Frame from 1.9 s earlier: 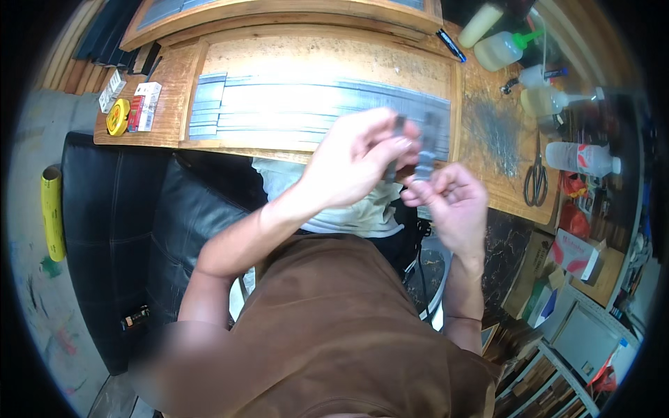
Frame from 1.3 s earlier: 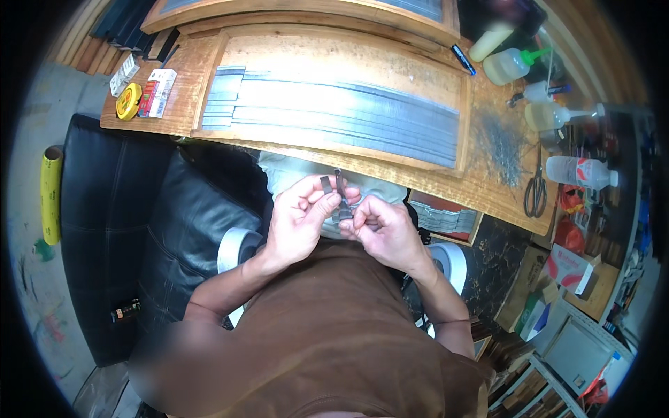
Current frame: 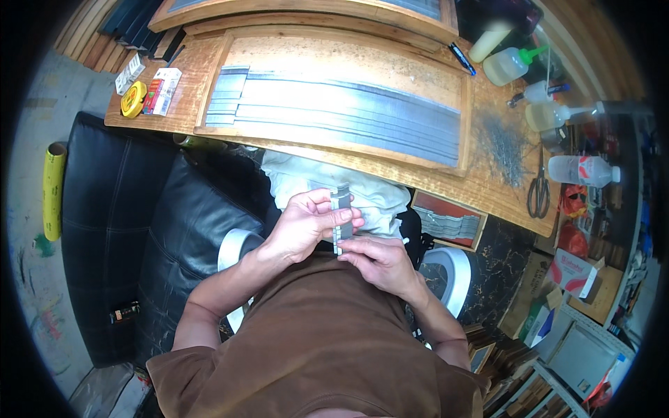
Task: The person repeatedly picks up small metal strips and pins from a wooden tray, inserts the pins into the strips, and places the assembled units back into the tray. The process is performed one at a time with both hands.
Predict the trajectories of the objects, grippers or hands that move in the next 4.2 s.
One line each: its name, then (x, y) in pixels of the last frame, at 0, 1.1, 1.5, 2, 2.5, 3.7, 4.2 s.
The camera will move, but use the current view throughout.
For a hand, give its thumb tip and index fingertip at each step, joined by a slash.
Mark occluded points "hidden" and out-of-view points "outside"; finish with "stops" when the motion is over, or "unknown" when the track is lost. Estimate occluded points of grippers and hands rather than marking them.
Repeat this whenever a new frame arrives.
strip of metal pins: (342, 219) (362, 204) (377, 183) hidden hidden (363, 193) (358, 201)
left hand: (347, 210)/(352, 202) (370, 204)/(374, 201) (375, 184)/(388, 174) (373, 173)/(375, 169) (358, 202)/(362, 199) (361, 210)/(367, 175) (362, 215)/(354, 212)
right hand: (345, 257)/(341, 243) (345, 242)/(344, 234) (374, 193)/(383, 158) (367, 169)/(370, 155) (354, 201)/(354, 183) (374, 180)/(370, 167) (361, 184)/(360, 172)

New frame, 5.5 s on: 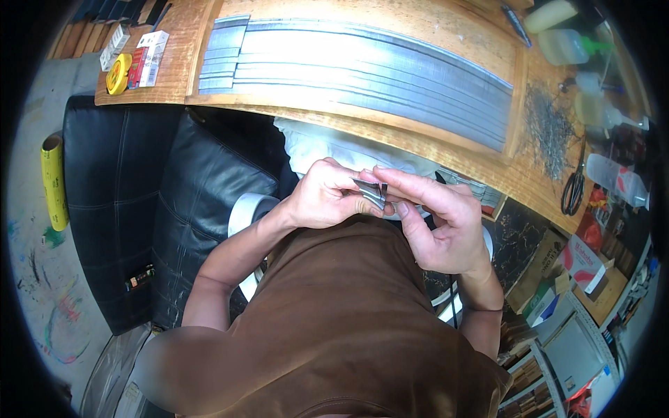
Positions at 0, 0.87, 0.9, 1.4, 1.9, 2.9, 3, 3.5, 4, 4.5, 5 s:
strip of metal pins: (372, 194) (371, 181) (371, 178) hidden hidden (371, 192) (372, 181) hidden hidden hidden hidden
left hand: (378, 208)/(388, 200) (377, 187)/(382, 174) (378, 185)/(385, 171) (382, 139)/(399, 127) (376, 148)/(392, 135) (380, 186)/(385, 186) (384, 173)/(388, 174) (376, 164)/(400, 154) (385, 147)/(400, 139) (360, 186)/(365, 190) (356, 195)/(365, 188)
right hand: (402, 200)/(378, 170) (384, 179)/(380, 165) (386, 178)/(381, 165) (388, 148)/(386, 132) (385, 150)/(382, 134) (380, 170)/(370, 173) (383, 156)/(372, 161) (388, 178)/(387, 163) (384, 154)/(388, 141) (360, 193)/(366, 180) (356, 197)/(352, 182)

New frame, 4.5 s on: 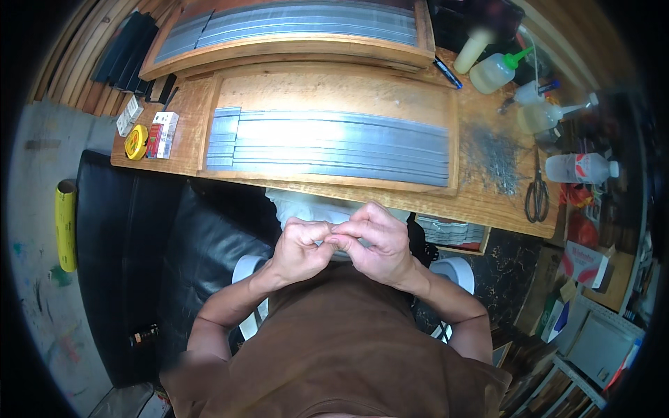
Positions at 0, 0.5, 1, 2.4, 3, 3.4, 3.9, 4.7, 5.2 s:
right hand: (333, 240)/(336, 229) (331, 244)/(327, 233) (333, 244)/(329, 230) (324, 247)/(322, 236) (322, 246)/(319, 236) (322, 248)/(321, 236) (324, 249)/(326, 229) (328, 248)/(329, 237) (326, 249)/(329, 235)

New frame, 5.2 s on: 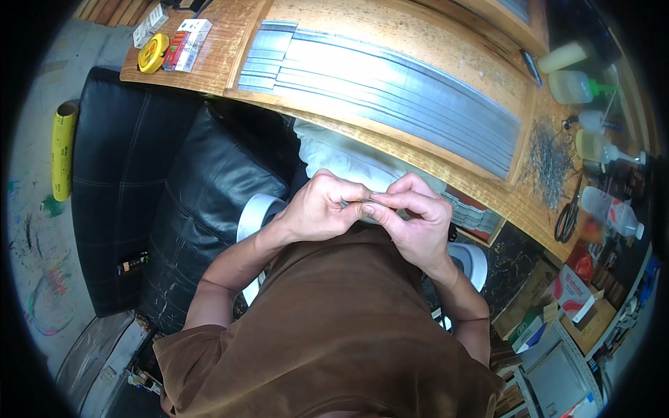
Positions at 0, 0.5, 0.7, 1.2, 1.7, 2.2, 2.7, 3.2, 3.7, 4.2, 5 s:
strip of metal pins: (370, 203) (368, 202) (368, 202) (365, 181) (381, 192) (427, 179) (393, 204) (393, 202) (385, 200) (396, 189) (393, 210)
left hand: (370, 208)/(377, 206) (370, 207)/(375, 200) (372, 207)/(378, 196) (373, 182)/(377, 179) (392, 193)/(394, 193) (389, 176)/(396, 165) (402, 164)/(412, 180) (397, 176)/(411, 180) (387, 190)/(404, 181) (404, 192)/(404, 193) (406, 218)/(403, 222)
right hand: (366, 210)/(372, 195) (364, 210)/(371, 196) (363, 210)/(370, 196) (373, 229)/(374, 217) (371, 229)/(371, 222) (403, 204)/(404, 200) (374, 233)/(373, 230) (373, 230)/(372, 227) (368, 232)/(368, 227) (371, 227)/(370, 218) (408, 189)/(396, 189)

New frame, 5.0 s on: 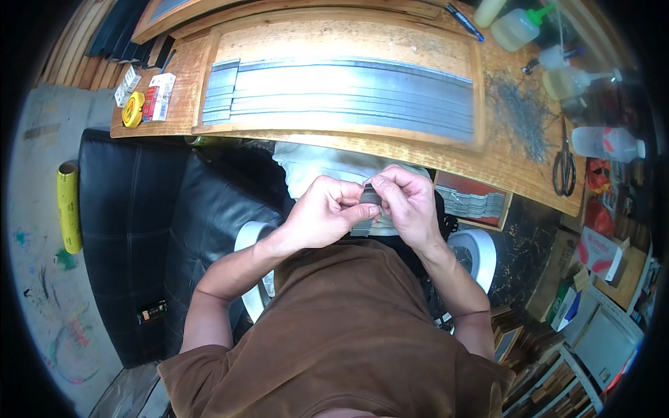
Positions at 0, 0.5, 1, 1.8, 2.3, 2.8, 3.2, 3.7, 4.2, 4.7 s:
strip of metal pins: (367, 206) (367, 211) (359, 211) (357, 214) (357, 219) (358, 219) (355, 211) (343, 190) (334, 182) (355, 205)
left hand: (380, 210)/(379, 215) (375, 213)/(380, 214) (370, 205)/(364, 214) (368, 209)/(377, 189) (367, 216)/(377, 197) (367, 216)/(377, 199) (364, 209)/(371, 196) (346, 185)/(344, 171) (334, 173)/(332, 160) (360, 197)/(366, 187)
right hand: (376, 181)/(366, 185) (372, 195)/(364, 188) (374, 192)/(371, 191) (379, 190)/(382, 186) (377, 196)/(380, 193) (378, 203)/(380, 198) (380, 205)/(378, 199) (360, 195)/(363, 187) (369, 204)/(365, 194) (365, 243)/(362, 235)

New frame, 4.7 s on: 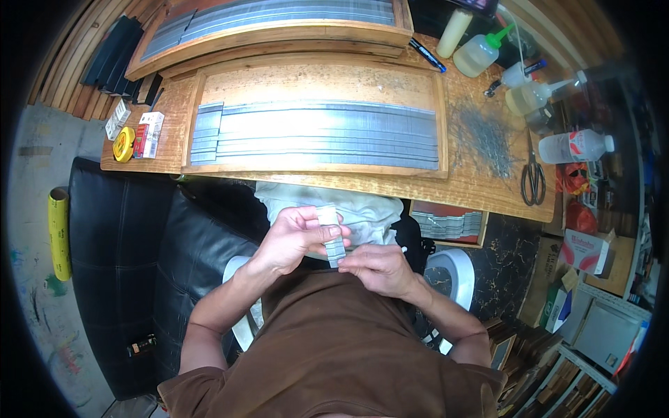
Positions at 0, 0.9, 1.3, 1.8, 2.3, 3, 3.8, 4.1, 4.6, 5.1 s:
strip of metal pins: (332, 236) (341, 224) hidden hidden hidden (335, 226) (327, 256) (325, 252) (319, 226) (317, 228)
left hand: (337, 228)/(341, 220) (350, 228)/(354, 218) (348, 196)/(345, 194) (347, 190)/(347, 188) (340, 185)/(344, 183) (342, 217)/(347, 216) (335, 253)/(342, 247) (332, 247)/(339, 241) (328, 217)/(335, 213) (327, 223)/(334, 218)
right hand: (345, 271)/(341, 264) (350, 254)/(356, 238) (338, 199)/(336, 184) (339, 194)/(335, 176) (339, 189)/(334, 178) (339, 200)/(331, 201) (321, 238)/(316, 232) (322, 235)/(315, 229) (325, 203)/(318, 203) (322, 213)/(316, 210)

